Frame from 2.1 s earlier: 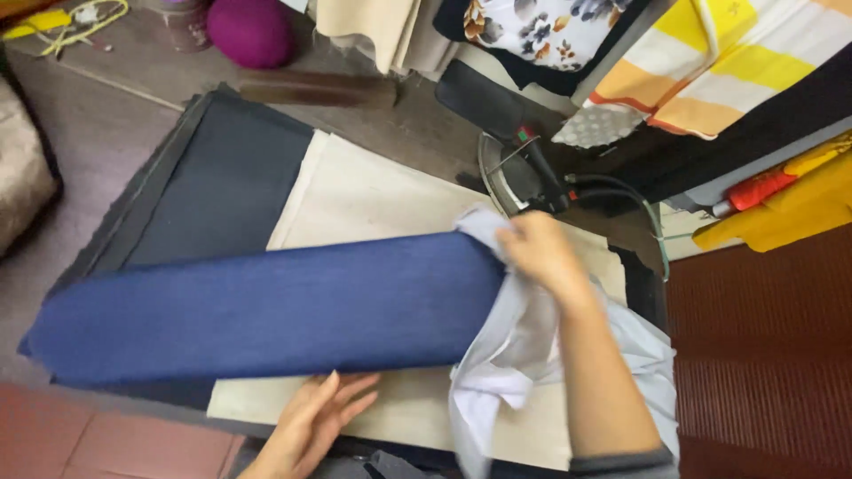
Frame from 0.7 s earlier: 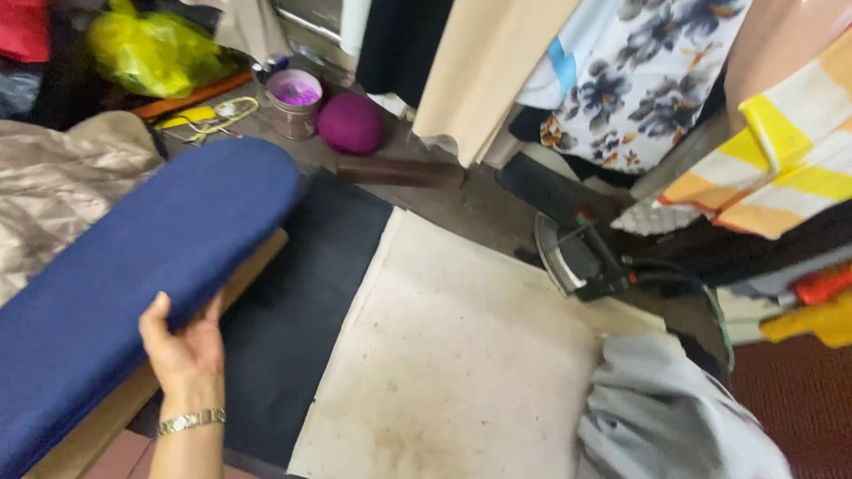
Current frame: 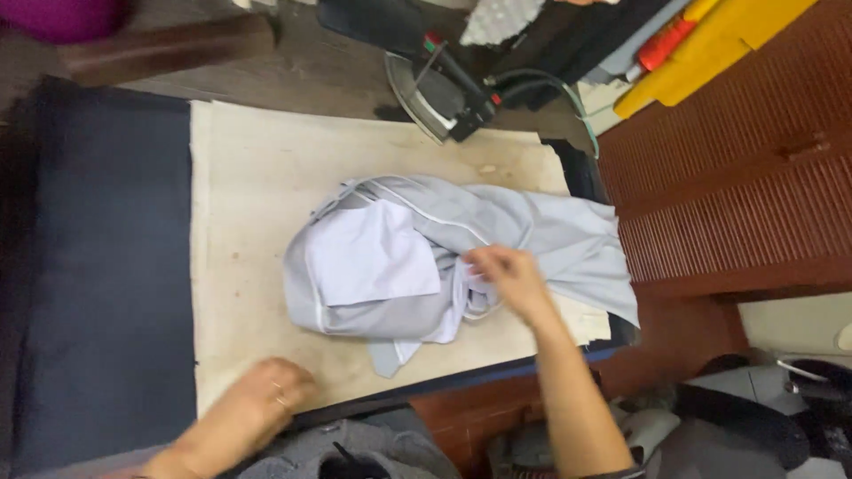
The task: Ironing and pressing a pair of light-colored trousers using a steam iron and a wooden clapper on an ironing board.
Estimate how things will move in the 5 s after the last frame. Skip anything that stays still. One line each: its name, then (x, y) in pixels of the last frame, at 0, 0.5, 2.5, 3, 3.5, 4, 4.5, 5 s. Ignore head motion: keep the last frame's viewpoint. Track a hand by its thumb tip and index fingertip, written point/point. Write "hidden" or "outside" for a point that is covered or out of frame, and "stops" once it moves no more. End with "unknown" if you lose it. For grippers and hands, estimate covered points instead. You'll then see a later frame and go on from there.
light grey trousers: (433, 259) (439, 249) (730, 400) (438, 467) outside outside outside outside
left hand: (295, 406)/(321, 393) (349, 325)/(369, 313) (658, 420)/(664, 406) (420, 466)/(412, 441) outside outside outside/(404, 471) outside
right hand: (476, 254)/(465, 261) (501, 226)/(490, 221) outside (629, 390)/(597, 388) (491, 472)/(504, 463) (499, 423)/(477, 434) outside/(460, 471) outside

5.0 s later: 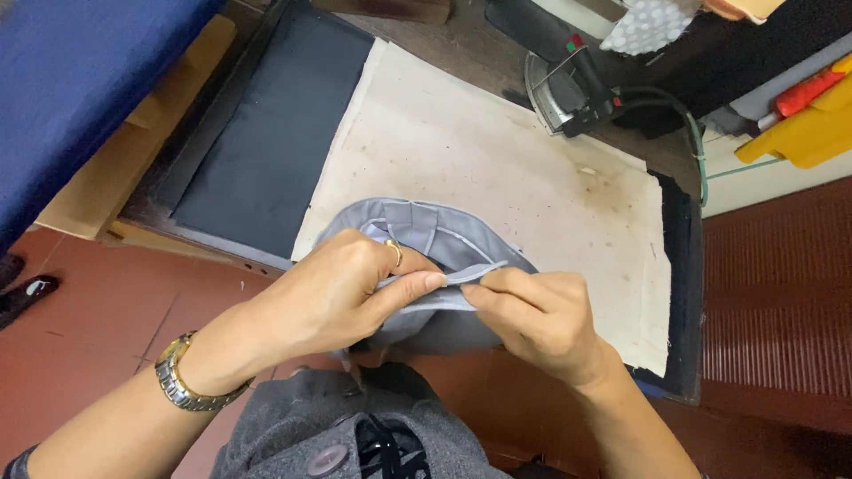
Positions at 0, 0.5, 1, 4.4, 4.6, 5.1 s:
light grey trousers: (426, 273) (428, 278) (437, 285) (405, 182) (407, 178) (409, 185)
left hand: (441, 278)/(390, 308) (446, 284)/(423, 309) (444, 302)/(425, 324) (406, 163)/(401, 161) (416, 176)/(418, 175) (422, 178)/(420, 183)
right hand: (480, 290)/(475, 294) (485, 327)/(482, 327) (503, 312)/(515, 315) (470, 166)/(468, 169) (429, 215)/(433, 220) (422, 220)/(428, 224)

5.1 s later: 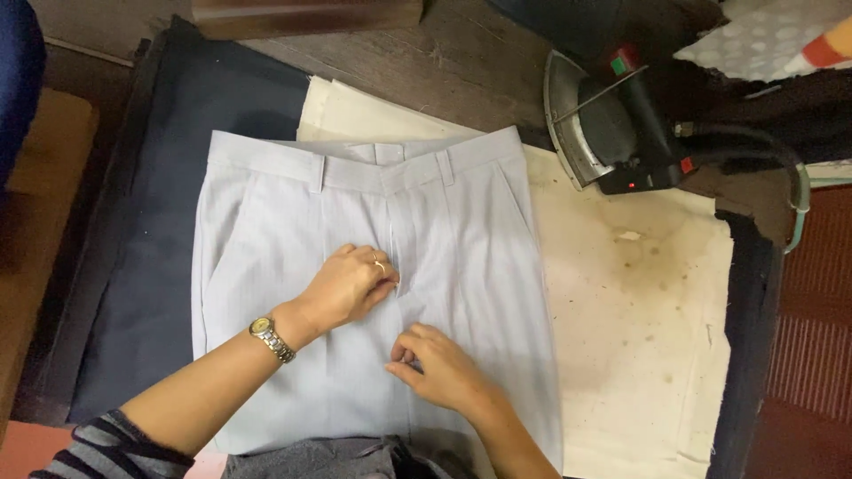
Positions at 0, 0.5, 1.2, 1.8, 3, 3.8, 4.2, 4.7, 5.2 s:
light grey trousers: (375, 293) (373, 296) (373, 291) (372, 294) (369, 283) (370, 284) (367, 286) (360, 281) (374, 281)
left hand: (391, 284)/(390, 287) (382, 236)/(373, 239) (371, 263)/(385, 254) (346, 187)/(336, 173) (373, 185)/(371, 174) (382, 186)/(380, 186) (332, 172)/(314, 167) (410, 266)/(425, 228) (358, 159)/(362, 120)
right hand: (388, 367)/(398, 367) (382, 378)/(394, 368) (390, 361)/(401, 352) (478, 166)/(482, 156) (412, 191)/(406, 186) (408, 185)/(409, 177) (446, 167)/(458, 153) (433, 183)/(431, 154) (452, 181)/(446, 150)

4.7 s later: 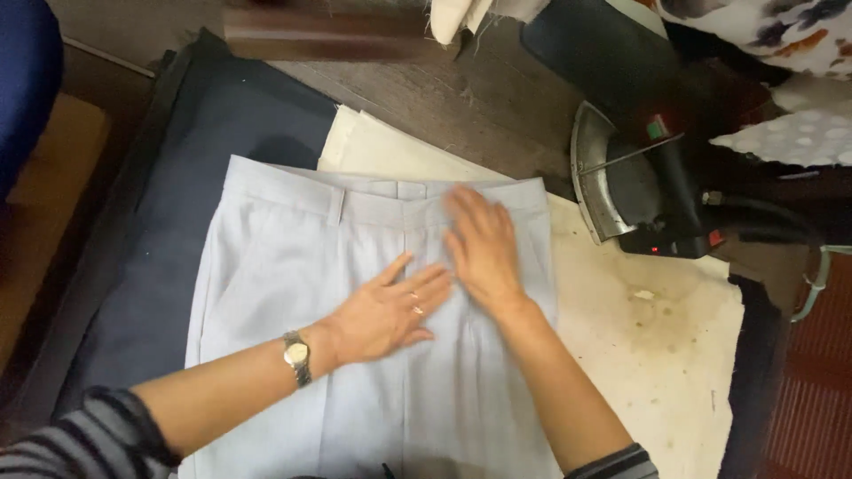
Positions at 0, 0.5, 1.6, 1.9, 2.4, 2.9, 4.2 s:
light grey trousers: (373, 319) (386, 319) (378, 334) (373, 344) (364, 344) (367, 343) (368, 337)
left hand: (428, 311)/(447, 273) (383, 193)/(391, 154) (203, 396)/(185, 393) (184, 402)/(168, 380) (406, 469)/(415, 460) outside outside
right hand: (457, 225)/(458, 195) (477, 225)/(473, 192) outside outside/(572, 478) (566, 375)/(554, 370) (572, 342)/(567, 342) (632, 144)/(633, 171)

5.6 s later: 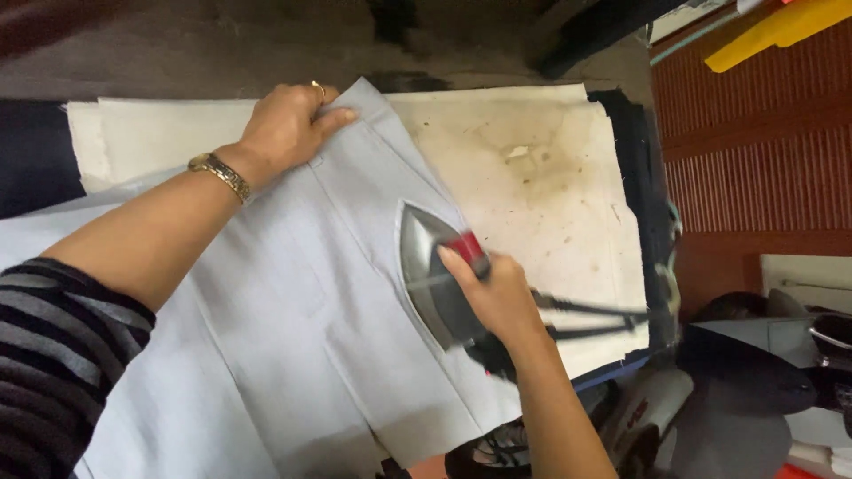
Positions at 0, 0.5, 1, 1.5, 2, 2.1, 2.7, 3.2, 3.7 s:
light grey trousers: (293, 306) (295, 310) (288, 318) (292, 319) (281, 329) (280, 331) (271, 334) (269, 343) (259, 343)
steam iron with black and red handle: (455, 286) (517, 365) (476, 387) (438, 396) (396, 388) (433, 422) (281, 354) (331, 391) (302, 409)
left hand: (355, 112)/(313, 126) (343, 119)/(321, 133) (312, 132)/(279, 144) (306, 128)/(283, 134) (299, 130)/(276, 142) (298, 131)/(271, 147) (255, 159)/(216, 173) (219, 175)/(190, 189) (156, 211)/(119, 221)
right hand: (447, 259)/(480, 295) (520, 346)/(544, 385) (473, 365)/(491, 400) (428, 369)/(447, 400) (381, 371)/(407, 397) (424, 408)/(442, 424) (247, 364)/(299, 380) (290, 402)/(337, 411) (254, 410)/(301, 422)

